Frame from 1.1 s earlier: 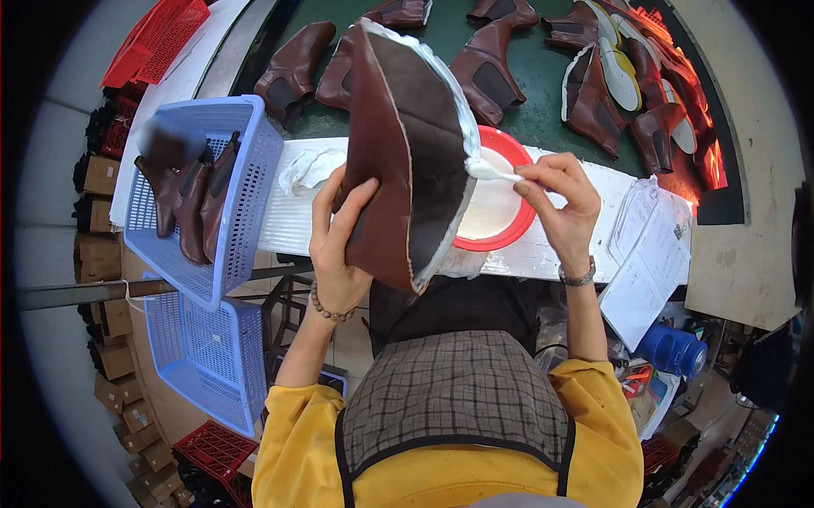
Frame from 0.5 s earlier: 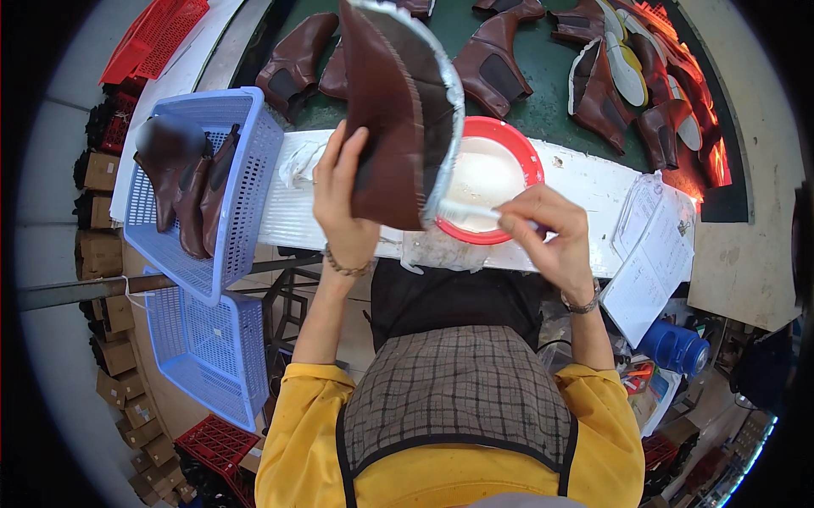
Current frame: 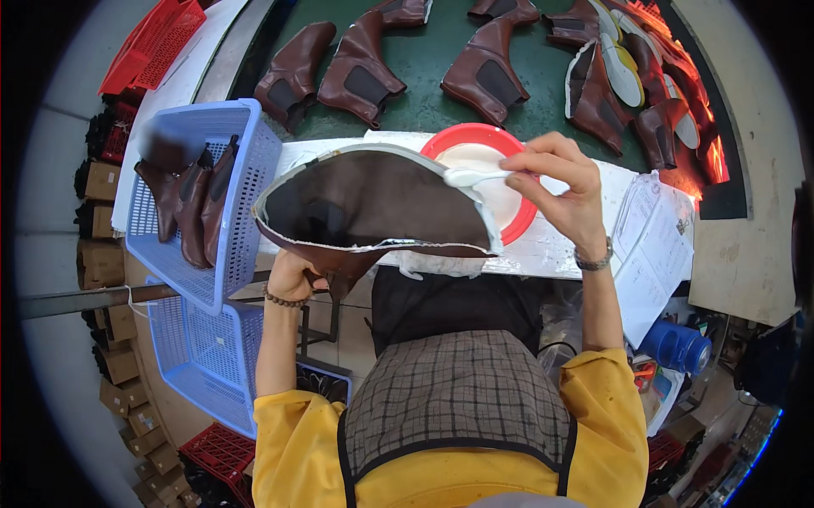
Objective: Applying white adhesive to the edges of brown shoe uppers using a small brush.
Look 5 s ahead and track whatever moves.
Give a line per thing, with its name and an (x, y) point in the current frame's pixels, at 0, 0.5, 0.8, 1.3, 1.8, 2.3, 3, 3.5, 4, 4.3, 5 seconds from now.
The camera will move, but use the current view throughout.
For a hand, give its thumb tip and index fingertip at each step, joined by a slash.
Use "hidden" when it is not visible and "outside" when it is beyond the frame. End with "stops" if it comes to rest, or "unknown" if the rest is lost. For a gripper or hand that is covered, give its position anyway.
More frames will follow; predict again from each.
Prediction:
brown leather boot upper: (371, 213) (399, 230) (396, 225) (413, 238) (459, 268) (326, 90) outside (329, 6) stops
small white glue brush: (481, 175) (478, 166) (485, 164) (487, 174) (434, 182) (564, 176) (543, 230) (535, 209) (540, 191) (542, 194) (542, 200)
left hand: (315, 255)/(323, 227) (341, 245)/(348, 214) (331, 220)/(327, 188) (353, 257)/(364, 225) (388, 298)/(424, 278) (309, 153)/(334, 135) (312, 20)/outside (323, 58)/(323, 45) (327, 199)/(329, 193) (330, 198)/(334, 195) (338, 207)/(339, 204)
right hand: (515, 180)/(516, 165) (509, 169)/(507, 154) (514, 168)/(512, 151) (516, 174)/(514, 159) (469, 169)/(463, 155) (581, 168)/(575, 179) (565, 199)/(551, 207) (559, 191)/(546, 195) (568, 183)/(572, 182) stops

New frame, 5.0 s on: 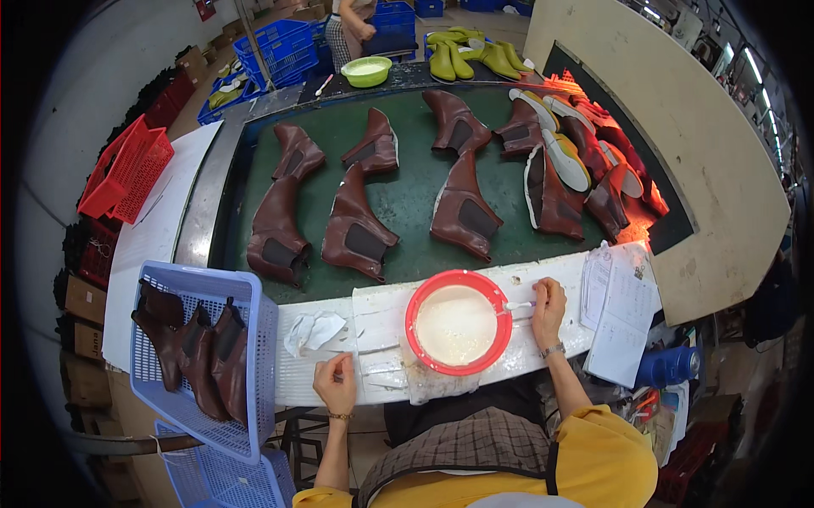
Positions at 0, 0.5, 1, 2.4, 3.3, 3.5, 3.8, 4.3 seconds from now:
brown leather boot upper: (196, 359) (196, 359) (196, 359) (185, 358) (241, 353) (238, 356) (212, 341) (150, 420)
left hand: (345, 359)/(346, 356) (359, 375)/(358, 373) (349, 421)/(349, 411) outside outside outside outside outside
right hand: (540, 287)/(538, 287) (556, 290)/(550, 286) (451, 238)/(457, 222) (212, 339)/(204, 332) (245, 354)/(232, 335) (243, 352)/(230, 332) (214, 331)/(205, 313) (79, 368)/(82, 364)

